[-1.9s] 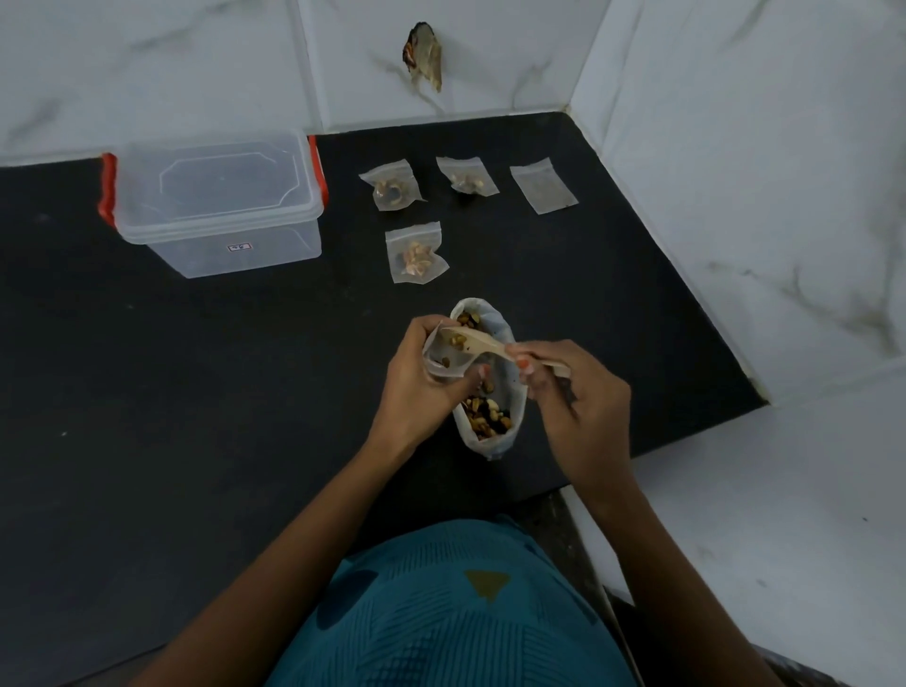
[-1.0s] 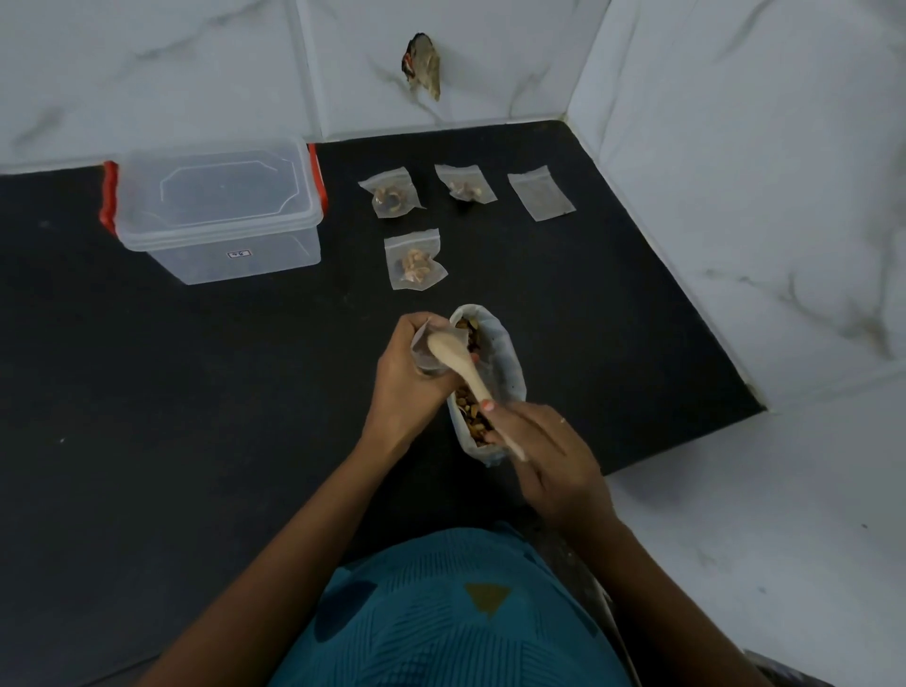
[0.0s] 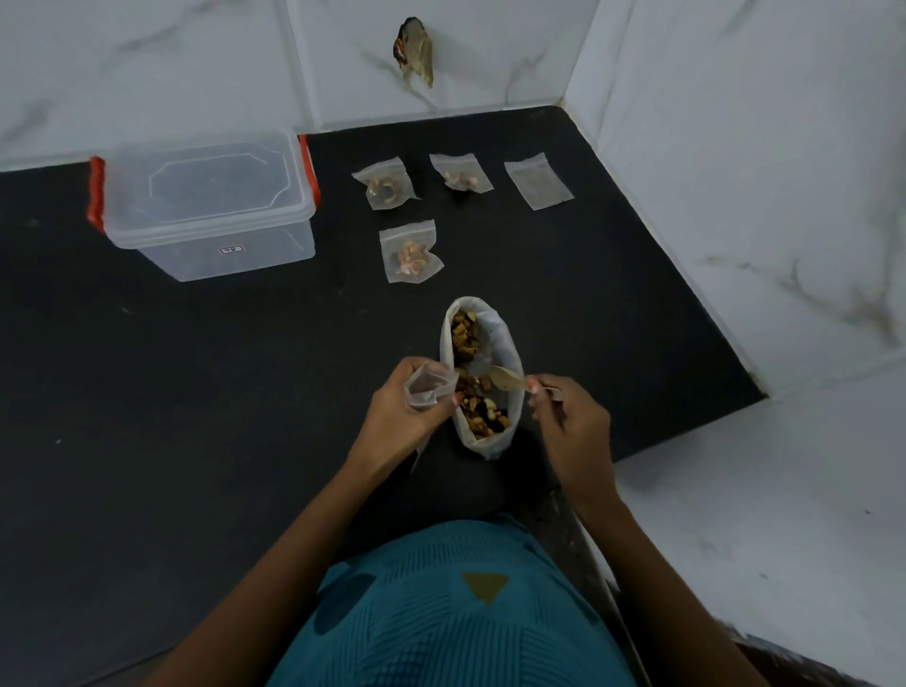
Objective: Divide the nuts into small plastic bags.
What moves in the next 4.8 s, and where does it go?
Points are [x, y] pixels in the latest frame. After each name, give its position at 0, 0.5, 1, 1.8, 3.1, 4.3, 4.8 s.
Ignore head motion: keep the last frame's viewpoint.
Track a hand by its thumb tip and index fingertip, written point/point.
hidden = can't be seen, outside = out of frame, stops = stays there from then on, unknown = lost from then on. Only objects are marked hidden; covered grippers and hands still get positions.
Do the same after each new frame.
wooden spoon: [527, 384] [513, 381] [514, 382] [542, 358] [544, 344] [496, 414] [496, 414]
small clear zip bag: [429, 390] [431, 394] [431, 395] [435, 373] [432, 351] [462, 359] [475, 333]
left hand: [456, 393]/[450, 370] [457, 396]/[451, 377] [458, 402]/[454, 377] [465, 390]/[446, 348] [469, 367]/[441, 322] [496, 403]/[465, 320] [447, 316]/[461, 310]
right hand: [533, 386]/[527, 376] [546, 373]/[526, 381] [544, 376]/[528, 383] [592, 354]/[570, 349] [575, 347]/[566, 337] [469, 371]/[474, 361] [484, 346]/[492, 329]

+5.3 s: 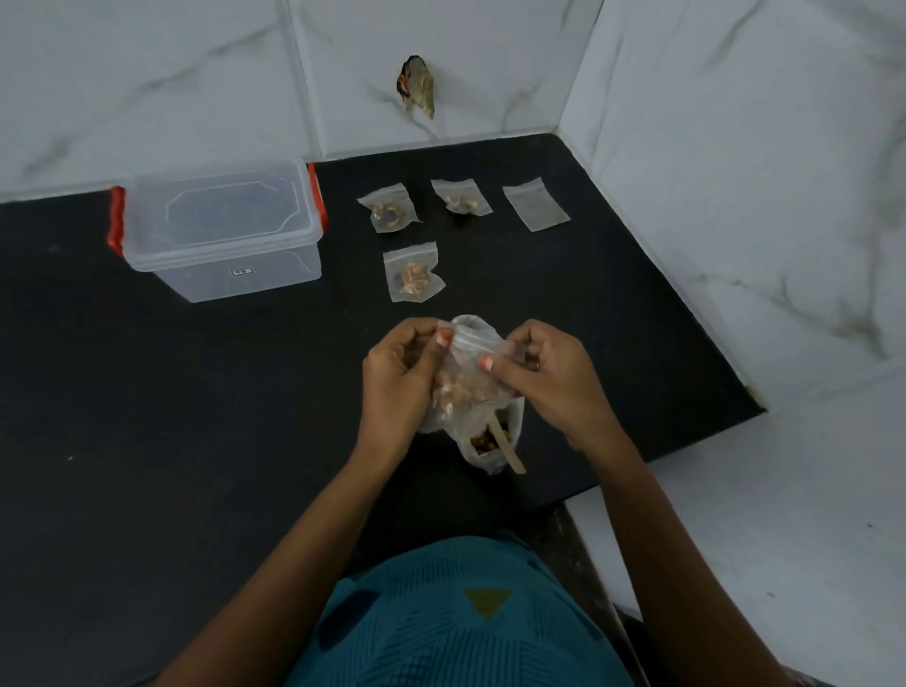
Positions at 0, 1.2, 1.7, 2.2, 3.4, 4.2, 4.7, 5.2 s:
small clear zip bag: [464, 377] [464, 360] [475, 367] [479, 372] [500, 339] [493, 257] stops
left hand: [443, 333]/[455, 325] [469, 342]/[470, 327] [474, 346]/[484, 334] [473, 348]/[477, 335] [471, 314]/[484, 321] [481, 251]/[468, 240] [493, 217]/[492, 201] [532, 210]/[509, 199]
right hand: [481, 359]/[494, 355] [497, 347]/[487, 326] [498, 345]/[487, 335] [493, 349]/[487, 340] [534, 330]/[531, 317] [511, 240]/[519, 213] [536, 214]/[538, 206] [555, 205]/[556, 199]

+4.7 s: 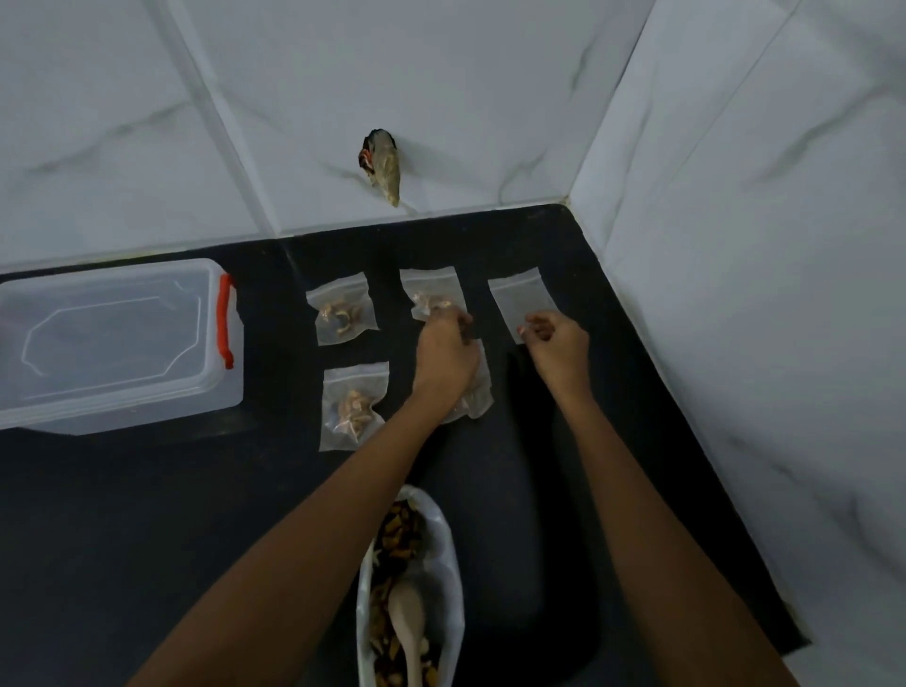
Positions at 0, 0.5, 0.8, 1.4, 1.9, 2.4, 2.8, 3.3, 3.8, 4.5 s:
small clear zip bag: [524, 303] [524, 301] [531, 305] [462, 450] outside outside outside outside outside outside
left hand: [463, 337]/[465, 313] [520, 315]/[495, 295] [508, 297]/[496, 295] [427, 399]/[426, 390] [337, 632]/[346, 632] outside outside outside/[293, 652] outside/[317, 654] outside/[324, 621]
right hand: [522, 328]/[527, 314] [552, 306]/[555, 295] [558, 313]/[547, 306] [489, 472]/[488, 451] [373, 678]/[356, 674] outside [320, 685]/outside [337, 678]/[328, 652] [364, 663]/[348, 649] outside/[334, 607]

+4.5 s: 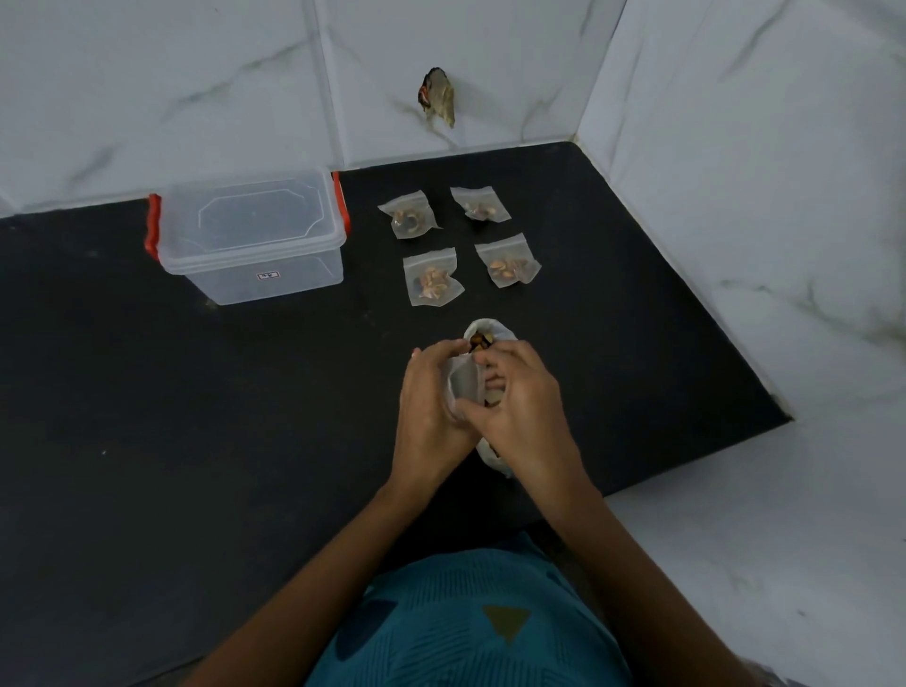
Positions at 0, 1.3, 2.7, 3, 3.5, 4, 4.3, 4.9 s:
wooden spoon: hidden [532, 390] [529, 438] [544, 404] [532, 429] [530, 403] [542, 400] [542, 407]
small clear zip bag: [466, 385] [445, 408] [455, 428] stops
left hand: [504, 397]/[469, 341] [477, 420]/[464, 388] [487, 434]/[484, 402] stops
right hand: [453, 390]/[470, 341] [542, 388]/[536, 379] [541, 428]/[529, 433] [569, 400]/[553, 399] [550, 418]/[539, 419] [543, 401]/[537, 397] [553, 396]/[548, 393] [554, 390]/[544, 400]

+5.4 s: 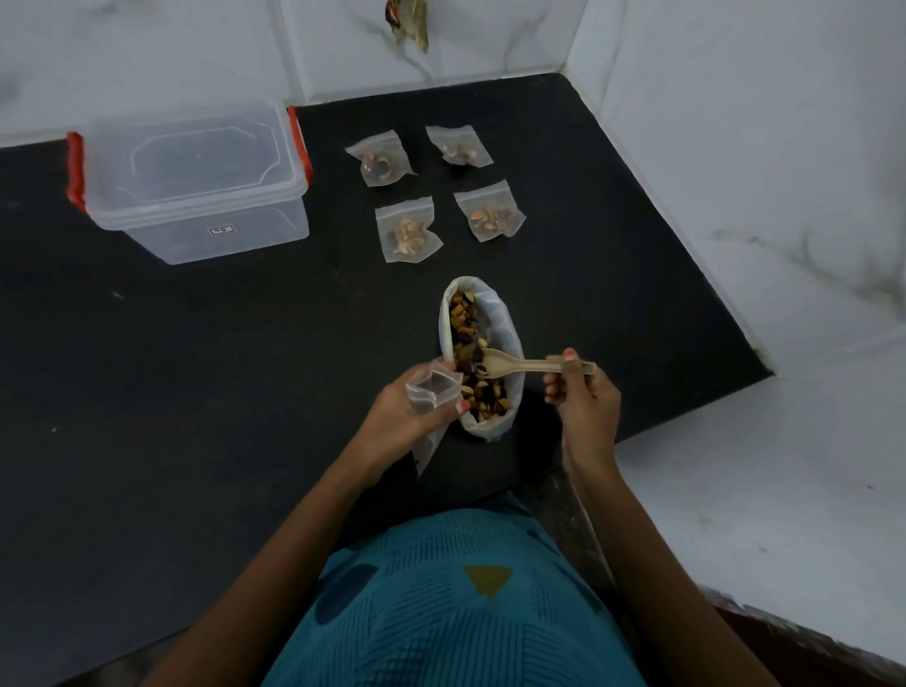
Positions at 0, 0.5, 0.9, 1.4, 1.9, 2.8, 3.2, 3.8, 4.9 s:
wooden spoon: [535, 365] [530, 367] [527, 367] [534, 353] [522, 354] [515, 370] [534, 356] [539, 361] [474, 358]
small clear zip bag: [433, 395] [435, 395] [437, 395] [436, 395] [436, 394] [435, 393] [436, 394] [438, 396] [440, 349]
left hand: [465, 401]/[459, 361] [467, 401]/[463, 361] [471, 402]/[464, 360] [469, 403]/[464, 364] [468, 402]/[464, 364] [467, 401]/[465, 361] [469, 401]/[465, 362] [468, 413]/[457, 365] [486, 359]/[452, 320]
right hand: [568, 353]/[547, 360] [569, 359]/[550, 362] [557, 354]/[540, 362] [554, 349]/[544, 346] [540, 347]/[527, 347] [552, 358]/[532, 373] [574, 343]/[551, 348] [577, 350]/[555, 354] [476, 358]/[469, 347]

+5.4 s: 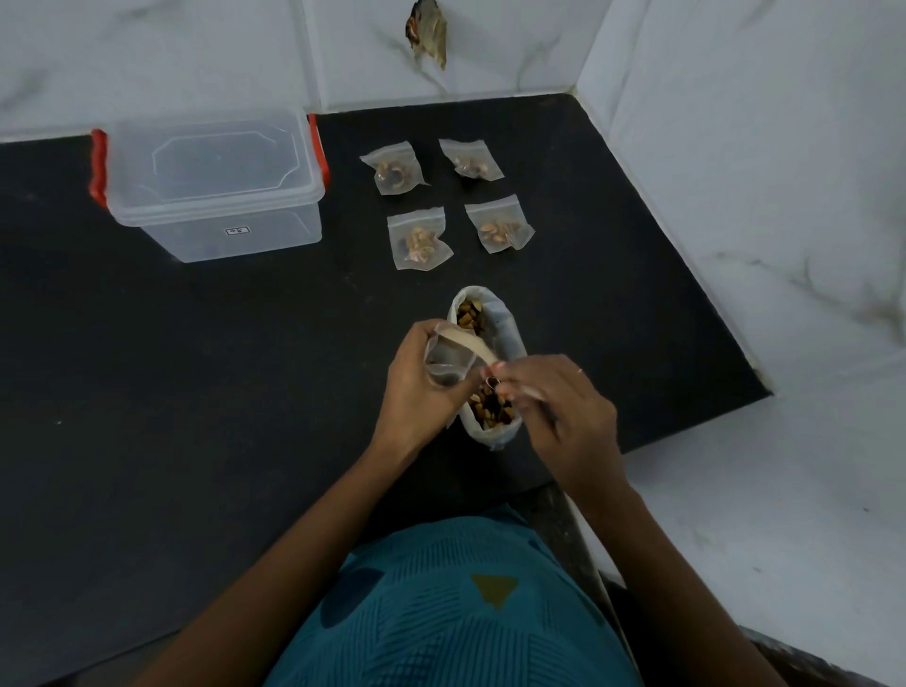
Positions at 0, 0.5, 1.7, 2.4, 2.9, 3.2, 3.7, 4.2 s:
wooden spoon: [490, 358] [473, 378] [467, 381] [534, 358] [481, 395] [473, 385] [532, 351] [530, 377]
small clear zip bag: [449, 358] [433, 353] [432, 353] [441, 353] [432, 349] [438, 348] [438, 356] [443, 385]
left hand: [486, 369]/[458, 329] [472, 361]/[454, 328] [478, 360]/[454, 325] [474, 359]/[451, 326] [463, 356]/[447, 332] [473, 358]/[453, 329] [470, 363]/[450, 328] [470, 394]/[461, 364]
right hand: [512, 376]/[506, 359] [486, 422]/[484, 395] [483, 428]/[478, 394] [580, 377]/[554, 359] [518, 429]/[501, 398] [505, 418]/[493, 384] [586, 370]/[554, 353] [539, 394]/[528, 377]

